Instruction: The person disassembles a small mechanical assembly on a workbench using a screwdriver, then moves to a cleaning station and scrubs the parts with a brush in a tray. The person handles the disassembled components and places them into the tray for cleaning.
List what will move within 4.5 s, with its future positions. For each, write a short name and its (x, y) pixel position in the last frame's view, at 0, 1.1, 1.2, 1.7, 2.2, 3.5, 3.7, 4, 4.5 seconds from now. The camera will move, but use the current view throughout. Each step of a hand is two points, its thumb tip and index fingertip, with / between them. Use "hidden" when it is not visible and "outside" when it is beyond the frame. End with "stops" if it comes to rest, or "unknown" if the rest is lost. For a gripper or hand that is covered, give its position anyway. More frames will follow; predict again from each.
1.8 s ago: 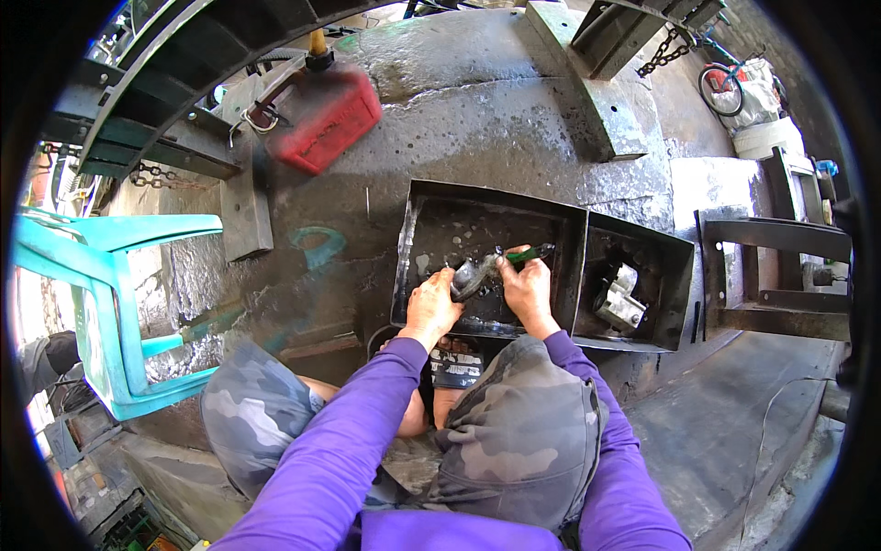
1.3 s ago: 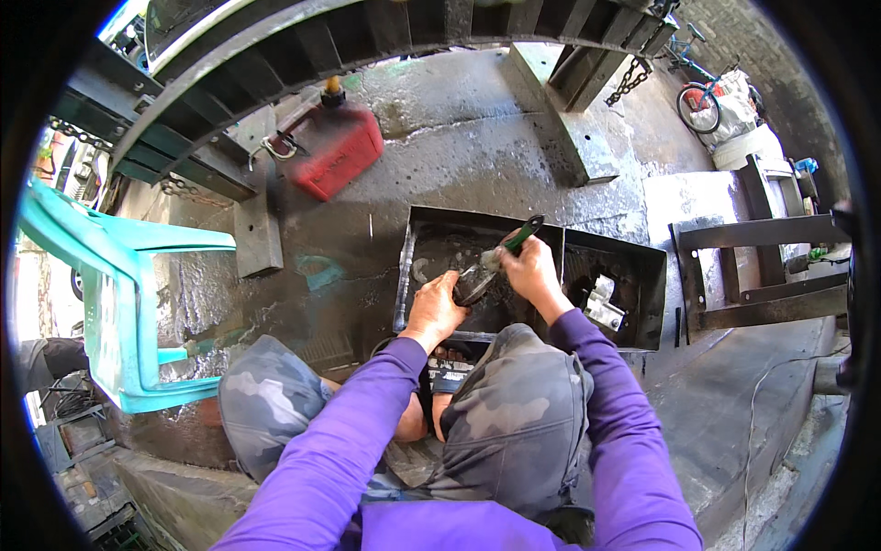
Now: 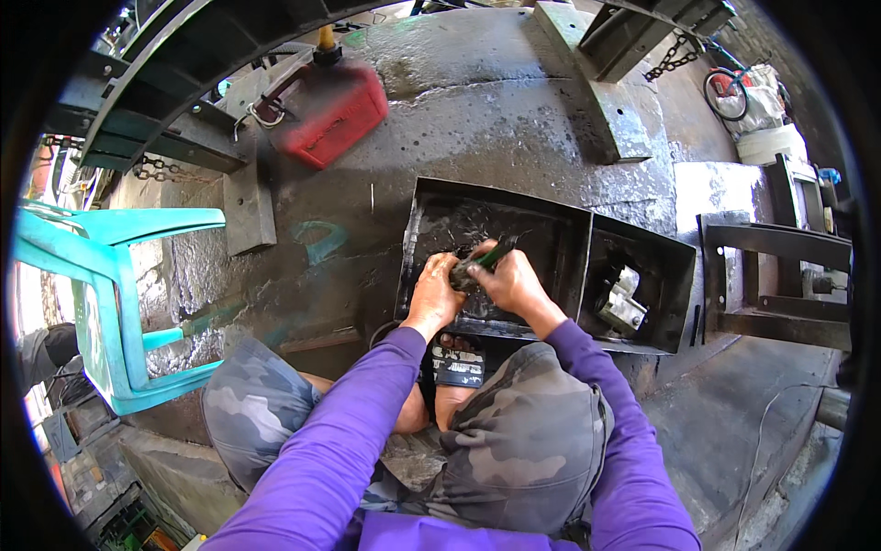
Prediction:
green-handled cleaning brush: (486, 259) (482, 260) (492, 247) (500, 246) (496, 253) (472, 277) (465, 269) (501, 259) (506, 249)
right hand: (486, 257)/(491, 250) (475, 266)/(480, 254) (471, 261)/(479, 251) (489, 242)/(491, 241) (482, 260)/(488, 252) (468, 270)/(467, 263) (461, 272)/(463, 269) (481, 269)/(483, 264) (486, 262)/(490, 254)

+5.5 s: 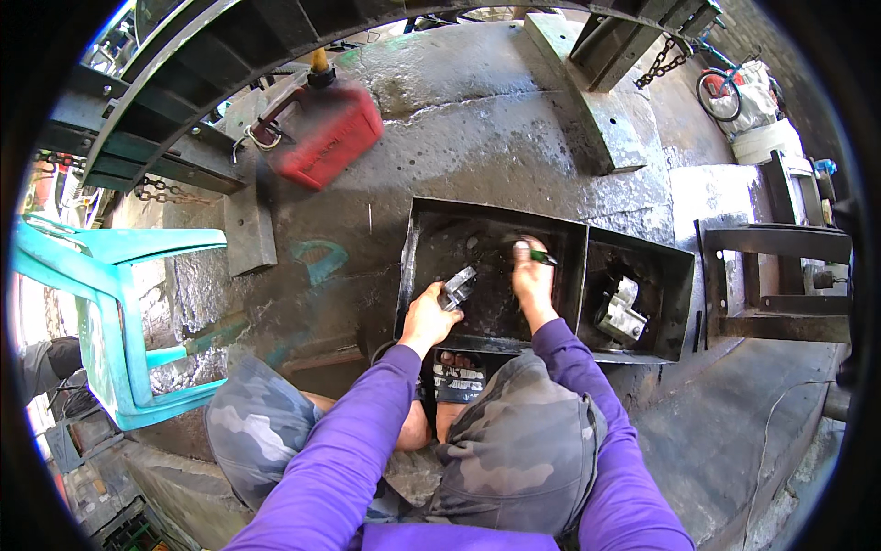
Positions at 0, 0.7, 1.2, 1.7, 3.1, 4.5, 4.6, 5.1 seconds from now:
green-handled cleaning brush: (537, 255) (519, 248) (487, 272) (477, 295) (505, 208) (548, 206) (544, 208) (511, 235)
round silver metal housing cover: (457, 288) (464, 286) (462, 287) (466, 279) (478, 248) (473, 223) (473, 227) (471, 235)
left hand: (463, 315)/(444, 288) (469, 312)/(452, 289) (472, 314)/(453, 283) (474, 312)/(458, 287) (465, 234)/(463, 220) (442, 202)/(424, 184) (456, 207)/(439, 192) (465, 213)/(442, 190)
right hand: (520, 248)/(521, 244) (501, 254)/(506, 252) (467, 286)/(469, 283) (471, 287)/(474, 283) (487, 226)/(494, 219) (512, 221)/(513, 213) (498, 230)/(497, 215) (473, 240)/(481, 234)

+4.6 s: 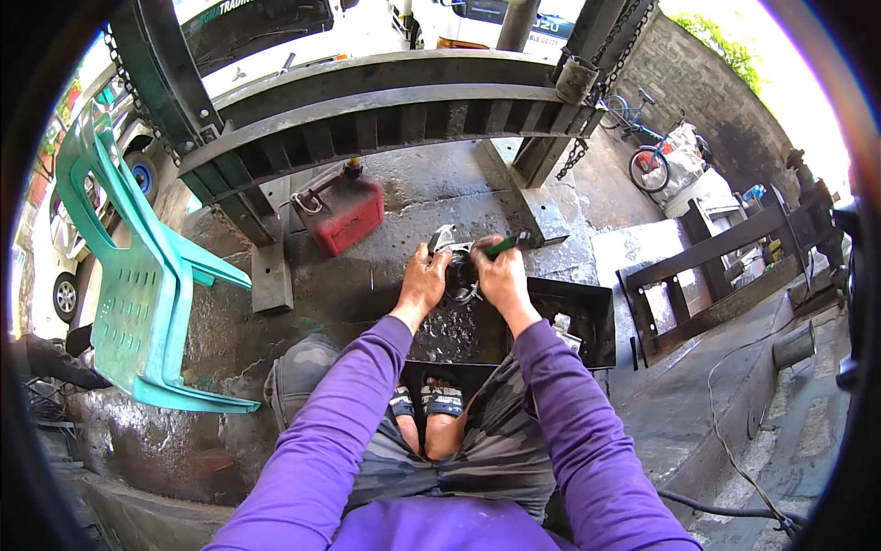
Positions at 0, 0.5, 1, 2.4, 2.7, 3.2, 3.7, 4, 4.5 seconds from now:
green-handled cleaning brush: (494, 248) (478, 261) (472, 254) (470, 261) (465, 267) (491, 246) (494, 249) (508, 223) (488, 260)
round silver metal housing cover: (456, 264) (453, 273) (442, 263) (431, 259) (429, 258) (444, 265) (447, 269) (451, 248) (446, 278)
left hand: (448, 250)/(435, 247) (451, 256)/(434, 249) (436, 253)/(426, 256) (409, 245)/(409, 255) (401, 247)/(418, 250) (412, 248)/(429, 250) (430, 251)/(435, 256) (436, 225)/(442, 229) unknown
right hand: (471, 262)/(470, 254) (459, 264)/(462, 262) (445, 271)/(448, 268) (447, 267)/(452, 264) (448, 264)/(451, 262) (468, 251)/(471, 251) (471, 254)/(474, 252) (476, 237)/(478, 241) unknown

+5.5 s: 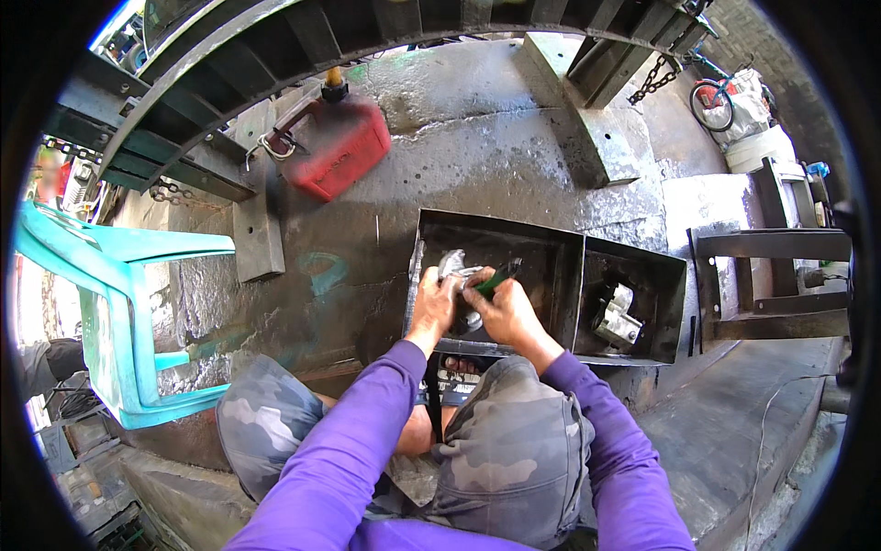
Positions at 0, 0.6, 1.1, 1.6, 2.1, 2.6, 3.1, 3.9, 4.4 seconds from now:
green-handled cleaning brush: (489, 284) (497, 293) (494, 286) (493, 301) (537, 271) (474, 303) (526, 279) (537, 276) (476, 312)
left hand: (457, 275)/(447, 278) (451, 286)/(434, 282) (454, 285)/(438, 277) (454, 318)/(420, 282) (450, 291)/(442, 272) (457, 276)/(454, 280) (457, 272)/(450, 266) (468, 281)/(461, 282) (466, 286)/(462, 284)
right hand: (474, 286)/(476, 282) (477, 297)/(475, 292) (477, 290)/(477, 292) (476, 299)/(477, 300) (517, 265)/(519, 267) (470, 299)/(472, 289) (515, 268)/(512, 273) (518, 270)/(522, 271) (476, 304)/(476, 299)

